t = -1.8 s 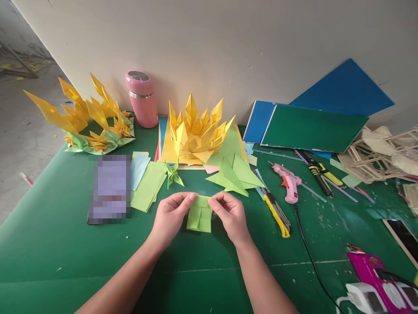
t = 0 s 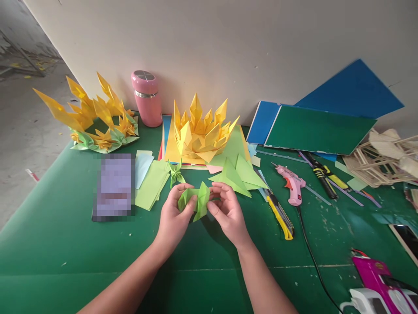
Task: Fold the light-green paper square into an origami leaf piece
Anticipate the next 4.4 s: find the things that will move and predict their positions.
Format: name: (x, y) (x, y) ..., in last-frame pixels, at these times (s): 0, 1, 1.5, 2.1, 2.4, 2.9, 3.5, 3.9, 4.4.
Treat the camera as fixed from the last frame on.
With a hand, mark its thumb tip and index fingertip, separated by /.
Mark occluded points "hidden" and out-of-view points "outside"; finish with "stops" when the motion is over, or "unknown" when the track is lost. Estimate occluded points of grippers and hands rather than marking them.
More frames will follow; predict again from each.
light-green folded origami paper: (197, 201) (203, 210) (202, 210) (198, 206) (197, 204) (200, 207) (200, 205) (203, 208) (206, 213)
left hand: (196, 197)/(191, 191) (203, 205)/(199, 195) (202, 206)/(198, 194) (196, 204)/(190, 192) (199, 206)/(192, 194) (201, 206)/(195, 196) (202, 205)/(195, 196) (204, 208)/(198, 200) (205, 212)/(199, 205)
right hand: (209, 202)/(211, 188) (209, 202)/(208, 204) (209, 202)/(210, 203) (215, 198)/(205, 192) (207, 200)/(202, 199) (208, 198)/(209, 206) (208, 199)/(211, 209) (212, 198)/(212, 207) (216, 201)/(217, 207)

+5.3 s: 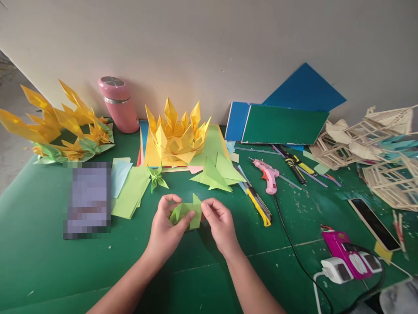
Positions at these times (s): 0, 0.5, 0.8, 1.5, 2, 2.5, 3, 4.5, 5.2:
light-green folded origami paper: (188, 212) (183, 208) (183, 208) (191, 227) (193, 228) (197, 227) (194, 217) (200, 225) (202, 230)
left hand: (193, 211)/(179, 204) (187, 206)/(179, 197) (187, 208)/(183, 205) (196, 212)/(187, 206) (198, 213)/(190, 217) (200, 211)/(189, 216) (192, 203)/(182, 207) (201, 211)/(197, 215) (197, 214)/(198, 216)
right hand: (202, 204)/(201, 214) (195, 209)/(197, 218) (194, 213)/(200, 226) (200, 212)/(205, 221) (201, 212)/(201, 218) (204, 207)/(206, 214) (224, 196)/(215, 195) (200, 210)/(203, 216) (202, 211)/(202, 217)

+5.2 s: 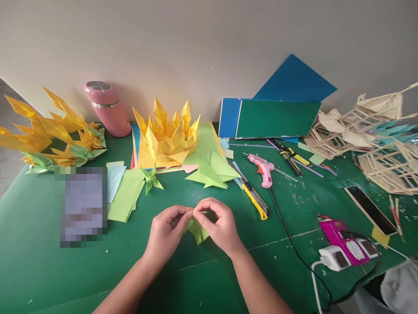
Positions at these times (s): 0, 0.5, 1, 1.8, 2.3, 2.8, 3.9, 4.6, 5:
light-green folded origami paper: (197, 229) (195, 230) (195, 233) (195, 231) (196, 227) (196, 229) (201, 213) (185, 200) (181, 205)
left hand: (192, 213)/(193, 215) (192, 213)/(192, 218) (193, 216)/(197, 217) (194, 212)/(194, 218) (193, 209)/(188, 216) (193, 210)/(187, 218) (191, 211)/(192, 204) (181, 205)/(173, 194) (176, 202)/(172, 203)
right hand: (196, 210)/(196, 216) (195, 213)/(195, 220) (200, 213)/(198, 217) (196, 211)/(198, 216) (196, 209)/(196, 214) (197, 209)/(199, 217) (217, 192)/(199, 199) (187, 214)/(189, 224) (186, 217)/(189, 230)

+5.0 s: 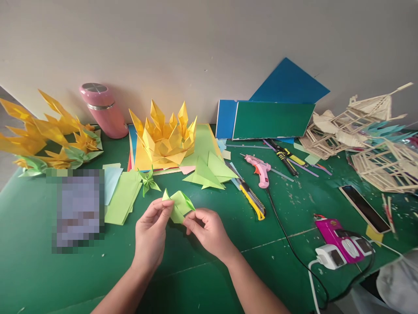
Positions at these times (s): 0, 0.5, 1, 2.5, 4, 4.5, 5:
light-green folded origami paper: (179, 207) (185, 208) (186, 212) (197, 218) (191, 222) (194, 222) (199, 214)
left hand: (173, 204)/(170, 205) (180, 208)/(177, 198) (176, 202)/(172, 207) (188, 209)/(181, 212) (181, 207)/(177, 213) (185, 207)/(177, 207) (185, 206)/(180, 199)
right hand: (184, 219)/(186, 232) (180, 224)/(186, 227) (182, 221)/(182, 226) (189, 216)/(193, 223) (183, 224)/(195, 230) (183, 226)/(190, 227) (191, 214)/(195, 215)

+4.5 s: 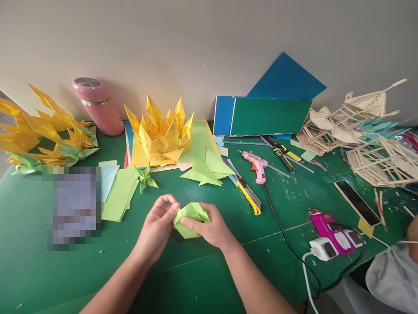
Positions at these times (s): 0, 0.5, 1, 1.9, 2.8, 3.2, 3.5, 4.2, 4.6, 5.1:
light-green folded origami paper: (191, 218) (196, 210) (199, 210) (183, 194) (188, 204) (184, 207) (187, 212) (189, 214) (187, 215) (184, 216)
left hand: (182, 203)/(174, 204) (182, 202)/(177, 196) (190, 210)/(188, 213) (183, 207)/(176, 199) (182, 207)/(183, 198) (179, 204)/(179, 201) (181, 207)/(184, 201) (183, 211)/(188, 204) (183, 210)/(187, 206) (183, 213)/(170, 206)
right hand: (180, 222)/(187, 223) (188, 210)/(192, 211) (188, 208)/(189, 208) (184, 210)/(185, 220) (195, 204)/(195, 194) (193, 207)/(186, 202) (192, 206)/(188, 206) (191, 204)/(192, 205) (189, 205)/(191, 206) (188, 208)/(190, 204)

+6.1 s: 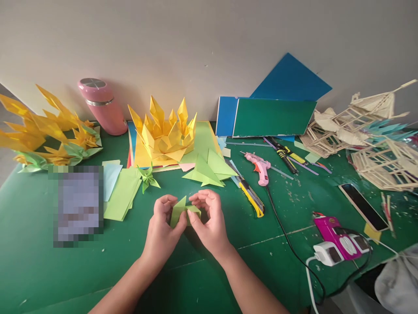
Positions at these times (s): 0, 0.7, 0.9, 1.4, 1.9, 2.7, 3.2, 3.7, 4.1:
light-green folded origami paper: (184, 212) (177, 204) (177, 203) (176, 204) (179, 202) (179, 204) (186, 210) (185, 208) (176, 202)
left hand: (187, 213)/(174, 202) (177, 201)/(159, 197) (177, 200)/(166, 197) (178, 200)/(173, 195) (186, 204)/(177, 197) (186, 204)/(180, 196) (190, 210)/(184, 201) (189, 209)/(183, 201) (180, 202)/(176, 195)
right hand: (192, 211)/(198, 195) (191, 209)/(189, 209) (193, 209)/(188, 211) (188, 214)/(183, 220) (189, 213)/(185, 218) (189, 225)/(189, 208) (191, 214)/(197, 202) (193, 211)/(197, 206) (188, 215)/(192, 196)

